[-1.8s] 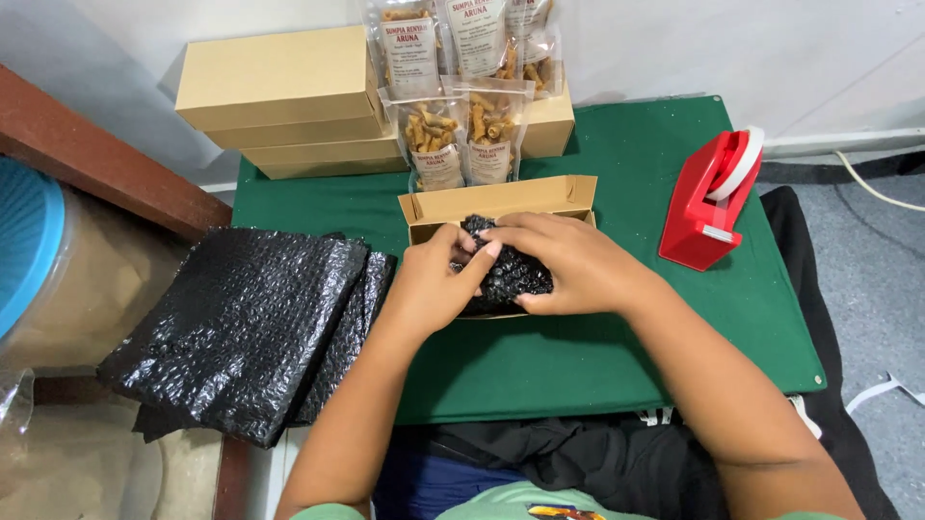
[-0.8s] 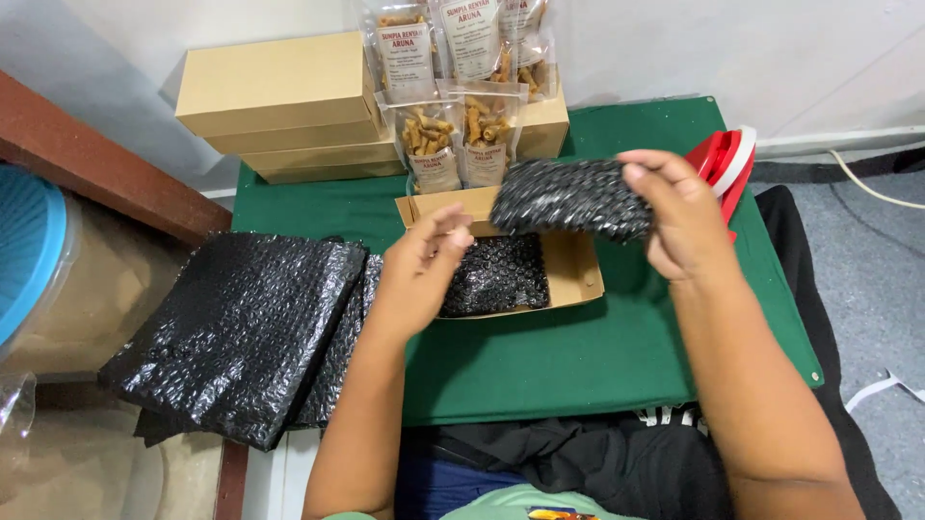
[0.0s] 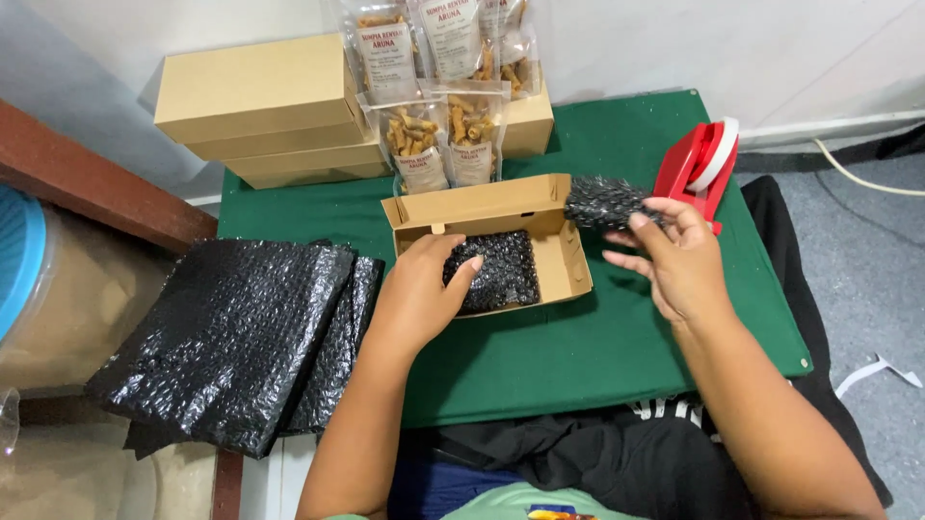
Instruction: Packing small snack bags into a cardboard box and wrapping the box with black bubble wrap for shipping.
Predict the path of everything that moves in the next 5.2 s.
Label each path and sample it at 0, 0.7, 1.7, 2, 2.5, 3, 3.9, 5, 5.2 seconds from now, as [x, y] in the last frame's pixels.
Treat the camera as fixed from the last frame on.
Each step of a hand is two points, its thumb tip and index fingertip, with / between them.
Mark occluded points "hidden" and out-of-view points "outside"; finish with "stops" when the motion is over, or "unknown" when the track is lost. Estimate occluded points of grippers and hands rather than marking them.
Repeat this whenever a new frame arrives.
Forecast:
black bubble-wrapped snack packet: [610, 205] [606, 211] [606, 211] [606, 211] [606, 211] [605, 212] [490, 234] [500, 270] [504, 269]
black bubble-wrapped snack packet: [483, 273] [477, 272] [455, 277] [457, 279] [464, 276] [471, 273] [467, 289] stops
left hand: [475, 260]/[461, 234] [396, 271]/[389, 253] [398, 276]/[397, 241] [419, 268]/[403, 242] [436, 293]/[436, 252] [485, 270]/[464, 244] [448, 238]/[449, 209] [464, 249]/[461, 229] [472, 259]/[453, 230]
right hand: [636, 215]/[651, 203] [525, 265]/[526, 241] [504, 269]/[498, 255] [517, 249]/[507, 238] [497, 271]/[496, 238] [621, 256]/[611, 195] [591, 229]/[590, 187] [564, 243]/[560, 230] [570, 238]/[568, 223]

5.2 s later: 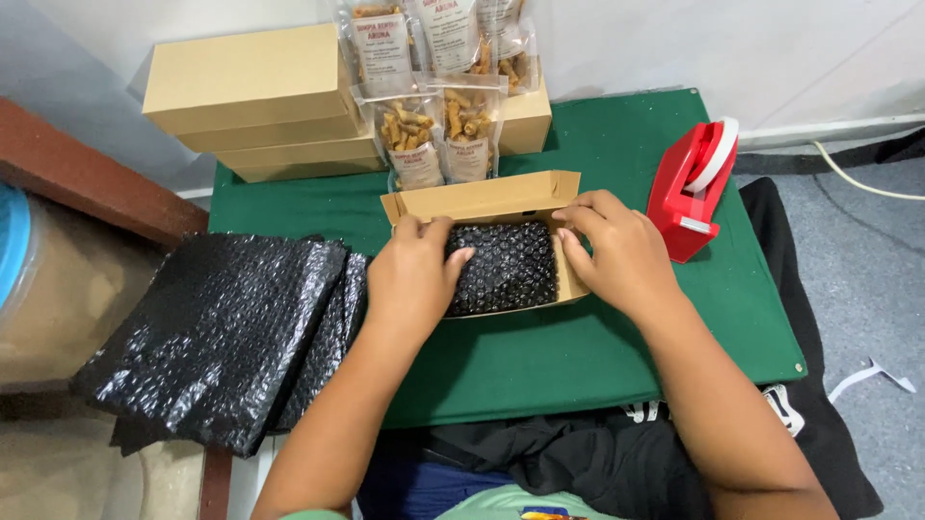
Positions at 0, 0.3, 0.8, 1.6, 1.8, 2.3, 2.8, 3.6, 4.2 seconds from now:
kraft cardboard box with hinged lid: [487, 246] [487, 246] [487, 246] [488, 243] [487, 245] [489, 245] [505, 240] stops
black bubble-wrapped snack packet: [497, 266] [508, 266] [513, 262] [512, 263] [510, 261] [510, 260] [524, 250] [522, 258] [537, 259]
black bubble-wrapped snack packet: [454, 287] [454, 287] [454, 287] [454, 287] [454, 287] [436, 272] [462, 275] [453, 272] [456, 270]
left hand: [465, 255]/[446, 225] [463, 261]/[451, 235] [460, 266]/[453, 236] [412, 238]/[400, 216] [431, 264]/[404, 231] [436, 283]/[424, 256] [504, 300]/[485, 289] [465, 282]/[463, 267] [492, 277]/[486, 251]
right hand: [565, 235]/[563, 220] [565, 238]/[565, 228] [577, 221]/[571, 212] [508, 278]/[495, 258] [480, 313]/[459, 278] [502, 301]/[471, 271] [521, 289]/[489, 256] [500, 300]/[490, 275] [583, 225]/[579, 221]

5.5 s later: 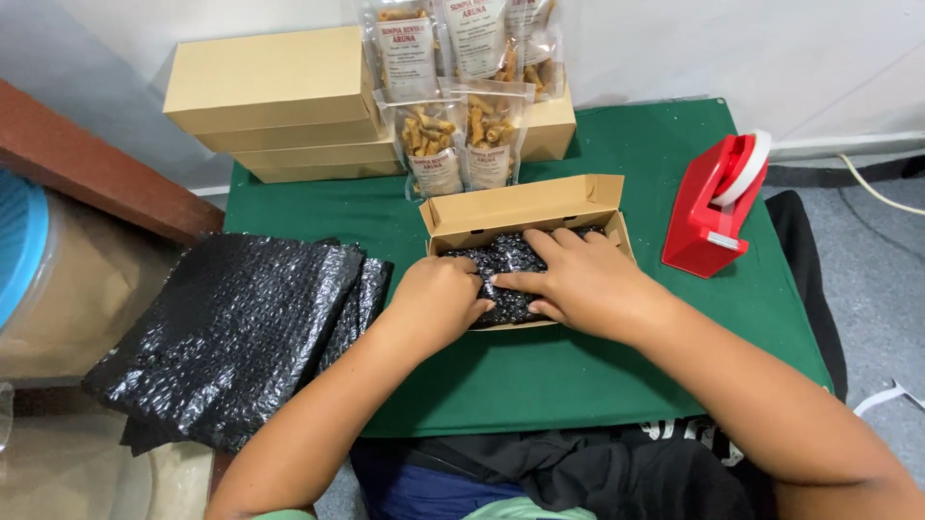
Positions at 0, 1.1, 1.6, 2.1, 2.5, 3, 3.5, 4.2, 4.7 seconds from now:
kraft cardboard box with hinged lid: [528, 251] [536, 254] [539, 259] [541, 247] [542, 235] [535, 228] stops
black bubble-wrapped snack packet: [549, 270] [568, 283] [568, 283] [568, 283] [568, 283] [558, 272] [556, 273] [558, 272] [569, 280]
black bubble-wrapped snack packet: [476, 282] [482, 294] [482, 294] [482, 294] [482, 294] [495, 274] [484, 282] [477, 277] [492, 295]
left hand: [484, 306]/[474, 287] [449, 218]/[429, 210] [452, 228]/[435, 210] [452, 234]/[446, 211] [449, 219]/[442, 190] [506, 287]/[490, 278] [488, 299]/[483, 281] [494, 304]/[495, 288] [487, 274]/[498, 267]
right hand: [536, 308]/[506, 284] [601, 202]/[592, 198] [606, 205]/[605, 208] [616, 219]/[615, 202] [628, 198]/[634, 184] [525, 287]/[519, 276] [528, 309]/[521, 296] [507, 304]/[507, 279] [586, 223]/[573, 210]

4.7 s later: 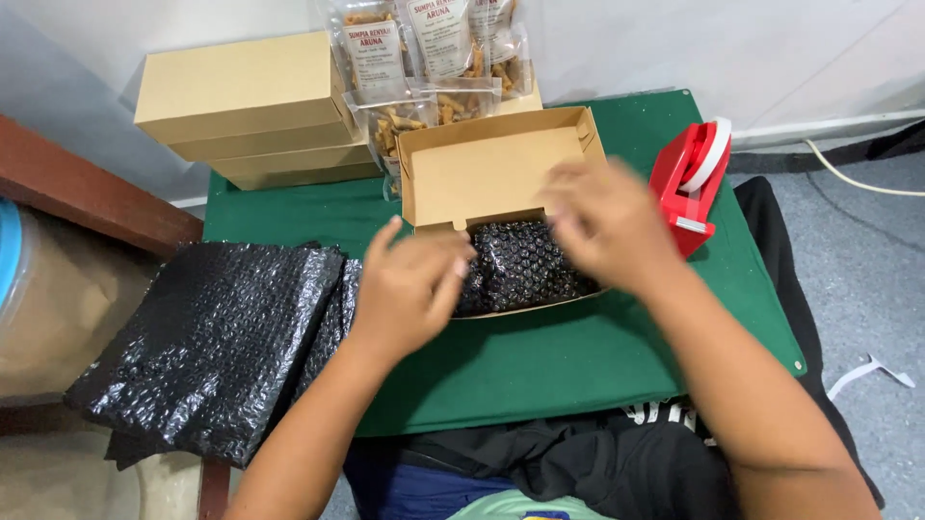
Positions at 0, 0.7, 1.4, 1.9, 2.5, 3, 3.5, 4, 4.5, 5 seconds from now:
kraft cardboard box with hinged lid: [506, 220] [515, 219] [524, 250] [523, 256] [512, 244] [501, 216] stops
left hand: [460, 266]/[471, 259] [415, 204]/[398, 176] [407, 262]/[417, 222] [407, 294]/[425, 249] [436, 293]/[431, 240] [425, 255]/[379, 199] [422, 255]/[417, 215] [436, 254]/[416, 218] [427, 263]/[402, 248] [442, 272]/[391, 236]
right hand: [553, 211]/[540, 199] [631, 156]/[625, 127] [628, 221]/[611, 183] [637, 273]/[597, 212] [591, 277]/[579, 214] [576, 249]/[573, 192] [596, 255]/[581, 206] [566, 247]/[553, 220] [545, 252]/[542, 207] [545, 263]/[538, 218]

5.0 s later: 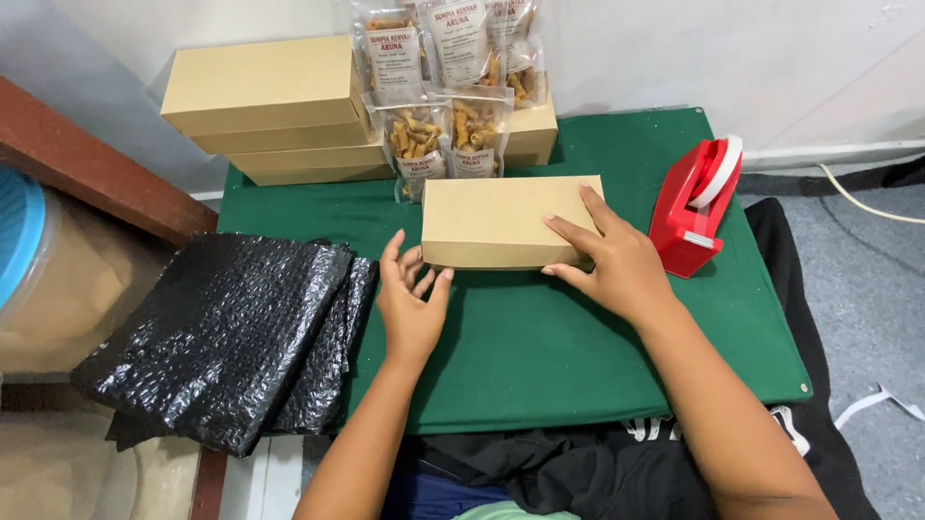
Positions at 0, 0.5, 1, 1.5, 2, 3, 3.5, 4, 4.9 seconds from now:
red tape dispenser: [694, 207] [694, 207] [694, 207] [694, 207] [694, 207] [660, 168] [624, 159] [622, 182] [622, 182]
left hand: [449, 274]/[400, 236] [448, 246]/[417, 187] [492, 250]/[467, 193] [460, 232]/[421, 194] [436, 227]/[411, 197] [441, 226]/[420, 197] [444, 224]/[421, 197] [443, 227]/[418, 202] [485, 273]/[444, 205]
right hand: [551, 270]/[546, 225] [576, 216]/[573, 166] [546, 232]/[552, 198] [579, 224]/[609, 180] [596, 216]/[618, 178] [644, 206]/[751, 153] [610, 202]/[695, 141] [646, 194]/[694, 151] [563, 258]/[573, 209]

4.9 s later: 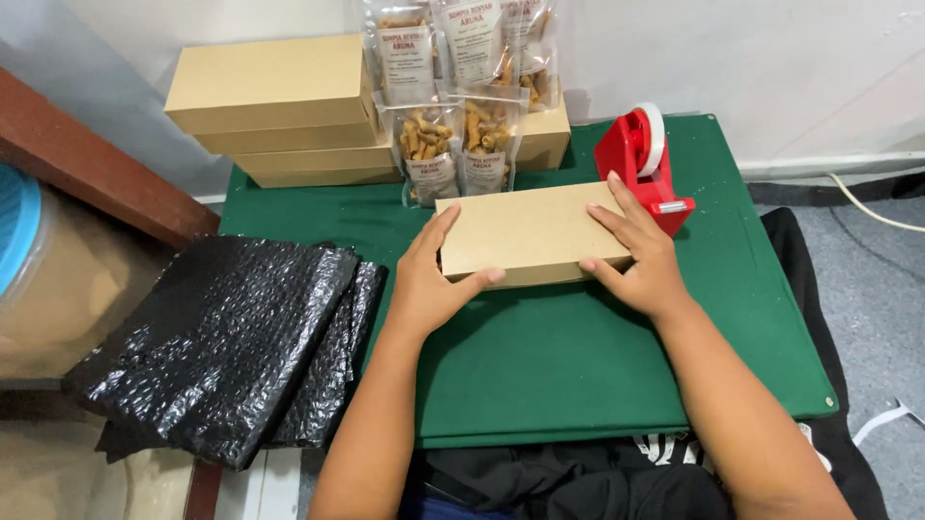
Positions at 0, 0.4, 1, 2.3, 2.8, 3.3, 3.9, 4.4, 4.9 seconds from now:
kraft cardboard box with hinged lid: [533, 235] [533, 242] [534, 245] [534, 245] [534, 245] [534, 245] [546, 242] [557, 259] [704, 276]
folded black bubble wrap sheet: [217, 345] [217, 345] [207, 335] [529, 206] [551, 228] [442, 226] [340, 284] stops
stack of black bubble wrap sheets: [335, 355] [335, 355] [335, 355] [239, 353] [228, 391] stops
left hand: [498, 274]/[454, 203] [497, 278]/[443, 211] [274, 322]/[259, 314] [358, 297]/[357, 280] [420, 233]/[421, 220] [358, 255]/[321, 219] [530, 339]/[498, 276] [507, 317]/[467, 274] [634, 355]/[617, 299]
right hand: [579, 259]/[589, 208] [575, 269]/[588, 214] [488, 303]/[485, 282] [605, 231]/[610, 211] [635, 223]/[653, 193] [632, 227]/[650, 189] [597, 248]/[620, 201] [635, 268]/[648, 217] [782, 288]/[794, 239]

